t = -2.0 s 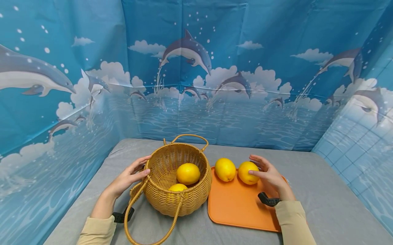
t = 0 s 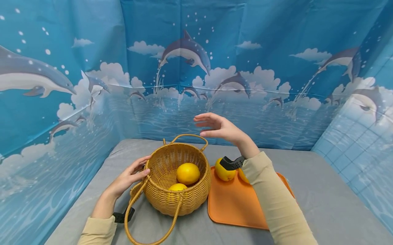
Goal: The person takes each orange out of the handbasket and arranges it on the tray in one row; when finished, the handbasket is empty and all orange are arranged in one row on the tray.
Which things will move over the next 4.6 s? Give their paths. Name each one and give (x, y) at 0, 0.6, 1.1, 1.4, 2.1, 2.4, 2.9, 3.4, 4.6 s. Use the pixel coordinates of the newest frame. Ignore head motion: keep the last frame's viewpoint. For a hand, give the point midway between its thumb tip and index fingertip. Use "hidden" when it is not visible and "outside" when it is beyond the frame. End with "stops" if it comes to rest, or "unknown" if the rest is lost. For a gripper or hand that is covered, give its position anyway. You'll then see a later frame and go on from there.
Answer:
right hand: (204, 127) (186, 151) (185, 160) (185, 164) (179, 163) (178, 168) (177, 173) (177, 186) (176, 183)

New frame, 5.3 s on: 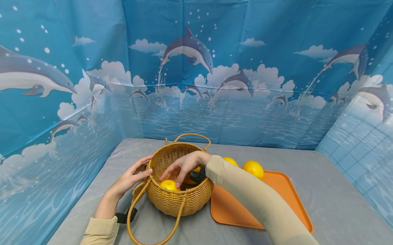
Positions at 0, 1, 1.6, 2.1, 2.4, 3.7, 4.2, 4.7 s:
yellow orange: (170, 186) (170, 186) (170, 185) (173, 185) (174, 186) (174, 185) (176, 184) (172, 174)
right hand: (174, 182) (179, 187) (177, 185) (175, 182) (176, 183) (177, 185) (177, 185) (175, 169)

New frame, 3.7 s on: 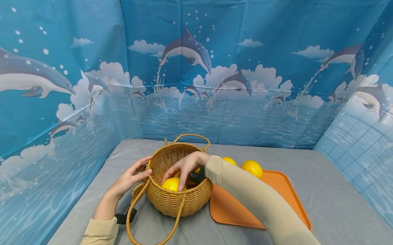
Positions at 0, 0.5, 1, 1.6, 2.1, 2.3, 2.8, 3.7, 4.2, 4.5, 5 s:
yellow orange: (173, 185) (175, 184) (171, 174) (203, 141) (247, 144) (261, 149) (278, 165) (276, 173) (274, 175) (273, 174) (271, 174)
right hand: (176, 185) (176, 185) (174, 169) (208, 134) (253, 138) (265, 142) (284, 156) (283, 165) (280, 167) (279, 168) (280, 172)

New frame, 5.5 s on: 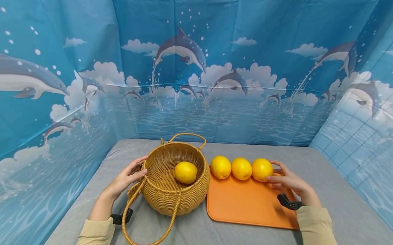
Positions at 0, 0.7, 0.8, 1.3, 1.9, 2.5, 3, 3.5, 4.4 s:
right hand: (274, 169) (268, 168) (268, 167) (268, 168) (270, 162) (263, 156) (245, 159) (223, 150) (181, 145)

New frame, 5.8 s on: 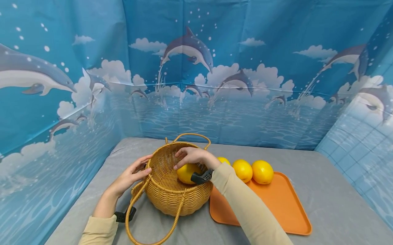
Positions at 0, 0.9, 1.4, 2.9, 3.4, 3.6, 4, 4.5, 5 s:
yellow orange: (188, 174) (188, 179) (188, 180) (174, 184) stops
right hand: (181, 162) (180, 171) (180, 171) (177, 176) (175, 174) (177, 178) stops

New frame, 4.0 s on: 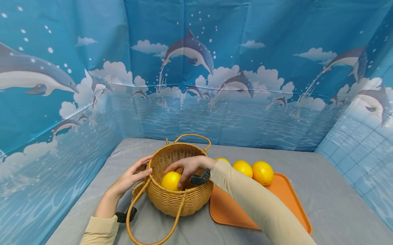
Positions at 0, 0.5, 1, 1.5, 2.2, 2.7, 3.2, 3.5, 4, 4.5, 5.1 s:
yellow orange: (172, 182) (172, 182) (173, 183) (170, 179) (174, 157) (215, 131) (265, 138) (282, 153) (288, 170) (285, 174) (283, 176)
right hand: (178, 179) (176, 180) (177, 182) (175, 177) (182, 152) (226, 131) (277, 139) (295, 156) (300, 170) (295, 173) (294, 175)

